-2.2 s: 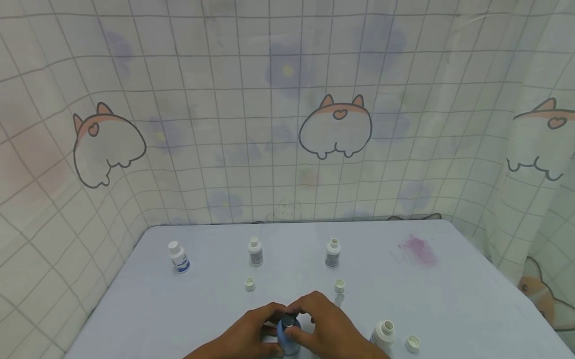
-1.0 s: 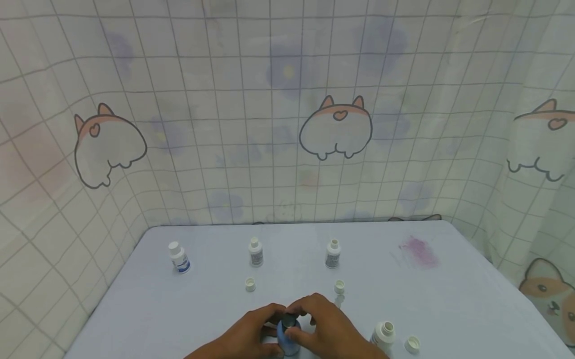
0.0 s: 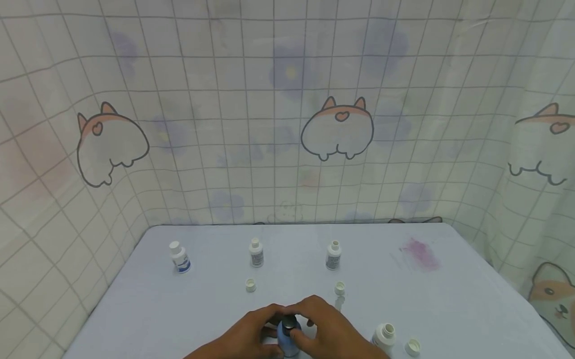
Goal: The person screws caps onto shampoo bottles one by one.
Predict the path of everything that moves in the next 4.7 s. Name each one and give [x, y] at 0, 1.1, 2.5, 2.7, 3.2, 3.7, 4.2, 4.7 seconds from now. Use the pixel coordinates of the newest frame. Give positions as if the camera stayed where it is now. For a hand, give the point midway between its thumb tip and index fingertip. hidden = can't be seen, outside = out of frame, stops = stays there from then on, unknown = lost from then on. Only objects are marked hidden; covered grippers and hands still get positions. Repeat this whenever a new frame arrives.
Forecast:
blue shampoo bottle: [287, 341] [288, 341] [281, 330] [278, 327] [269, 321] [259, 314] [251, 310] [241, 305]
black bottle cap: [289, 323] [289, 322] [281, 315] [278, 312] [267, 305] [257, 299] [248, 295] [238, 292]
left hand: [289, 326] [289, 327] [280, 321] [277, 318] [268, 312] [259, 306] [251, 302] [242, 299]
right hand: [285, 316] [284, 317] [292, 314] [293, 314] [296, 313] [299, 314] [302, 314] [305, 314]

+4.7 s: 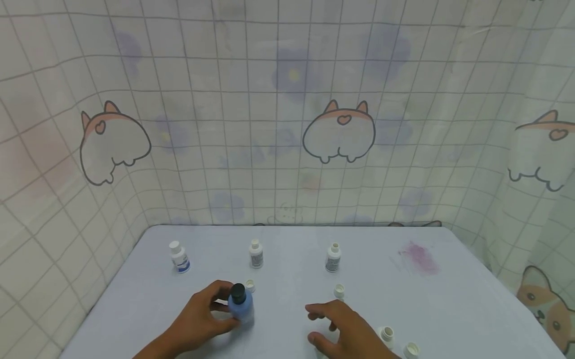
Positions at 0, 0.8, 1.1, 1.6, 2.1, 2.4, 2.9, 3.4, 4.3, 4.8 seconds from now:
blue shampoo bottle: [241, 306] [231, 301] [227, 299] [221, 297] [214, 296] [211, 294] [205, 292] [201, 290] [189, 286] [185, 286]
black bottle cap: [238, 292] [226, 287] [223, 285] [217, 283] [210, 282] [205, 280] [200, 278] [194, 276] [183, 272] [178, 272]
left hand: [242, 300] [232, 296] [229, 295] [223, 293] [217, 291] [213, 291] [207, 288] [201, 286] [191, 282] [186, 281]

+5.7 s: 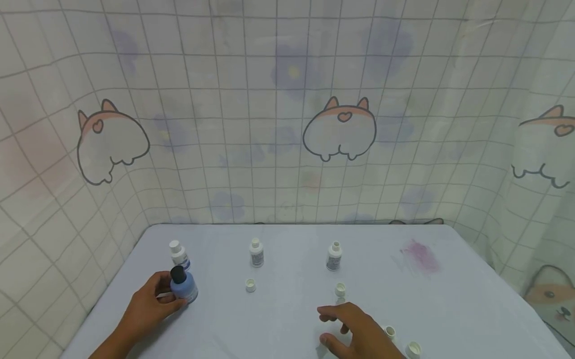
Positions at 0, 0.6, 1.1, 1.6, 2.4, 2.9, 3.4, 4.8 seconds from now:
left hand: [186, 284] [182, 275] [182, 266] [196, 265] [251, 288] [278, 303] [292, 309] [319, 325]
right hand: [316, 317] [318, 317] [323, 313] [330, 309] [345, 305] [355, 302] [366, 302] [389, 309]

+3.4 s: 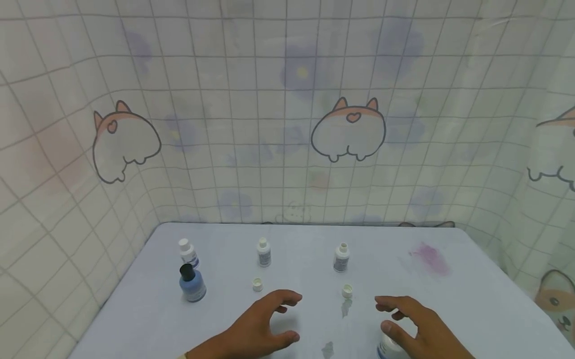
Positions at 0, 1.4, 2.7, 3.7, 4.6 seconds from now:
left hand: [299, 309] [326, 326] [346, 335] [357, 335] [366, 334]
right hand: [374, 304] [397, 312] [404, 334] [406, 342] [409, 343]

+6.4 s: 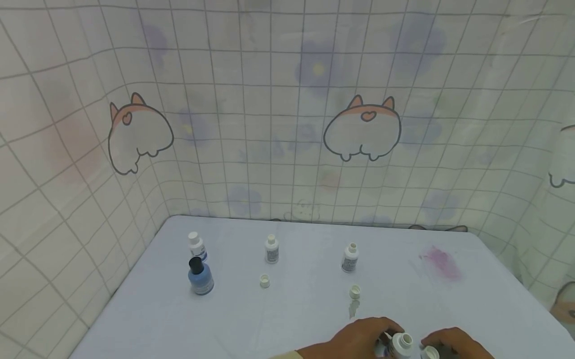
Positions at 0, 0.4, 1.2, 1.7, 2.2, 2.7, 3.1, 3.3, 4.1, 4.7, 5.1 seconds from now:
white shampoo bottle: [402, 346] [398, 345] [381, 343] [368, 341] [355, 338] [344, 336] [338, 335] stops
white bottle cap: [431, 353] [430, 351] [422, 341] [413, 340] [408, 337] [399, 335] [388, 331] [381, 328] [364, 326] [355, 326] [355, 325]
left hand: [396, 341] [393, 341] [378, 338] [365, 336] [353, 333] [342, 331] stops
right hand: [417, 346] [417, 344] [410, 335] [402, 332] [398, 331] [390, 330] [379, 327] [373, 324] [358, 321] [349, 321] [348, 321]

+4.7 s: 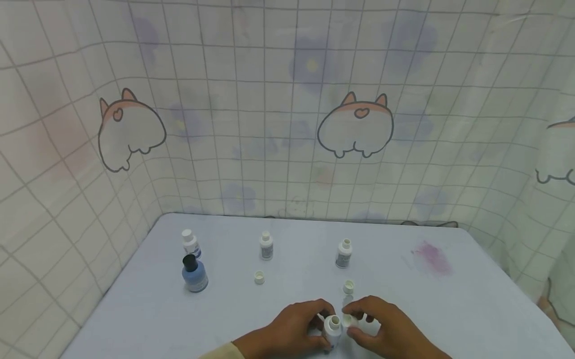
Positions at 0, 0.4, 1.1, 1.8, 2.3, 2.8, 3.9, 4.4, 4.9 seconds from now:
white bottle cap: [349, 320] [348, 319] [348, 319] [340, 318] [336, 320] stops
right hand: [342, 315] [341, 315] [340, 315] [333, 311] [331, 316] [331, 317] [329, 311] [333, 315] [334, 314]

